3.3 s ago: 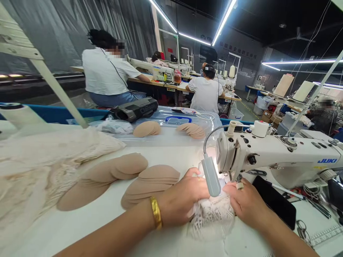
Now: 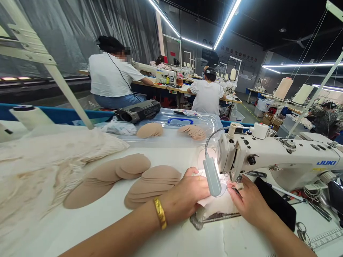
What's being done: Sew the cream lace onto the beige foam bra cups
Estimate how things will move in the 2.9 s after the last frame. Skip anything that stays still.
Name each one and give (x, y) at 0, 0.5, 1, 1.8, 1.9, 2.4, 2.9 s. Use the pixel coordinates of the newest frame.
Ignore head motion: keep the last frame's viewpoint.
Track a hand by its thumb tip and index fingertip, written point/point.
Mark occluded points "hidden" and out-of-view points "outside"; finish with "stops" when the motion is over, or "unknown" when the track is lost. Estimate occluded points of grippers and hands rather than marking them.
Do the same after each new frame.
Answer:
cream lace piece with foam cup: (217, 200) (217, 198) (213, 191) (204, 173) (205, 173) (197, 186) (198, 186)
right hand: (232, 188)/(227, 189) (232, 189)/(228, 190) (226, 205)/(223, 213) (227, 196)/(226, 202) (227, 196)/(225, 202) (226, 197)/(222, 201) (226, 198)/(219, 198)

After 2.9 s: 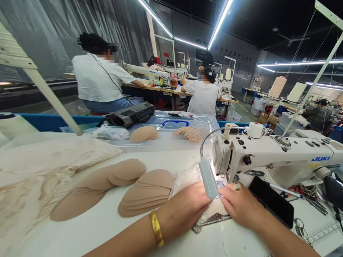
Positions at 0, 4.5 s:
right hand: (225, 199)/(217, 199) (219, 243)/(215, 213)

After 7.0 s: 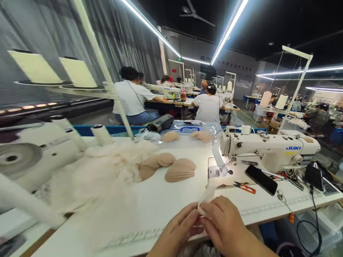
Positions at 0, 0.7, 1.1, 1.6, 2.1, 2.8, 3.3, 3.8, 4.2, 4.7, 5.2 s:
cream lace piece: (205, 202) (208, 222) (209, 207) (197, 206) (198, 203) (198, 206) (206, 212) (202, 176) (197, 177) (198, 185) (199, 184)
beige foam bra cup: (166, 159) (166, 159) (166, 159) (167, 162) (159, 164) (200, 186) (209, 193) (202, 173) (210, 180) (213, 182) (214, 182)
left hand: (201, 211)/(206, 213) (213, 210)/(210, 205) (208, 190)/(199, 197) (177, 164)/(176, 157) (170, 152)/(168, 147) (192, 180)/(191, 183) (212, 210)/(215, 197) (194, 177)/(187, 186) (202, 187)/(203, 194) (206, 185)/(210, 190) (208, 185)/(213, 189)
right hand: (205, 220)/(200, 211) (223, 200)/(221, 210) (224, 179)/(221, 190) (211, 186)/(214, 194) (213, 185)/(217, 193) (211, 184)/(216, 188) (217, 203)/(216, 201) (217, 177)/(210, 182) (217, 186)/(217, 191) (222, 188)/(216, 191) (222, 187)/(216, 192)

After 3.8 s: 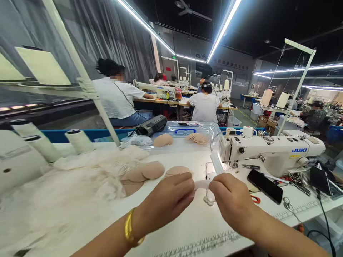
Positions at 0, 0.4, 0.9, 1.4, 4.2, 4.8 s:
cream lace piece: (202, 188) (195, 186) (196, 196) (197, 195) (202, 200) (211, 213)
beige foam bra cup: (202, 185) (210, 189) (214, 192) (214, 192) (208, 205) (217, 217)
left hand: (191, 190)/(183, 203) (201, 198)/(202, 206) (206, 195)/(211, 201) (207, 195)/(213, 200) (203, 211)/(207, 208) (209, 206)/(206, 193)
right hand: (219, 189)/(211, 195) (218, 195)/(218, 201) (223, 197)/(217, 202) (224, 197)/(217, 203) (221, 198)/(220, 196) (232, 210)/(226, 200)

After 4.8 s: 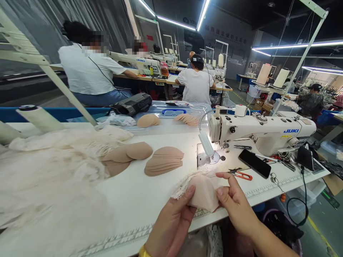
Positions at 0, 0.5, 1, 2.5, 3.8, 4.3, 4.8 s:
cream lace piece: (198, 189) (202, 194) (204, 195) (207, 188) (211, 180) (210, 177) (210, 170)
beige foam bra cup: (204, 193) (202, 194) (204, 195) (208, 177) (210, 170) (209, 168) (210, 165)
left hand: (197, 184)/(194, 172) (189, 181)/(191, 175) (193, 185)/(195, 178) (198, 187)/(195, 193) (199, 175)/(197, 181) (198, 169)/(198, 178) (202, 163)/(205, 170)
right hand: (218, 186)/(215, 177) (212, 195)/(216, 180) (212, 195)/(217, 176) (214, 166)/(213, 171) (222, 165)/(213, 167) (218, 173)/(215, 180) (223, 167)/(216, 171)

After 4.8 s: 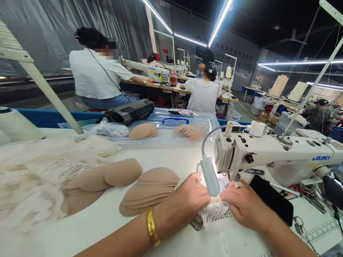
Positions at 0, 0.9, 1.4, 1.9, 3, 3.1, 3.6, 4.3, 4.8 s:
cream lace piece: (215, 206) (216, 198) (217, 199) (217, 199) (219, 197) (219, 197) (217, 196) (208, 180) (212, 173)
beige foam bra cup: (215, 198) (215, 191) (216, 195) (217, 195) (218, 195) (218, 195) (217, 192) (208, 178) (212, 170)
left hand: (206, 194)/(208, 205) (203, 204)/(214, 201) (200, 212)/(206, 215) (201, 202)/(203, 214) unknown
right hand: (231, 200)/(223, 206) (235, 194)/(225, 193) (233, 194)/(225, 201) (231, 197)/(218, 194) (232, 188)/(223, 191) (232, 188)/(224, 191) (232, 198)/(224, 202) (230, 199)/(223, 202) (231, 197)/(221, 196)

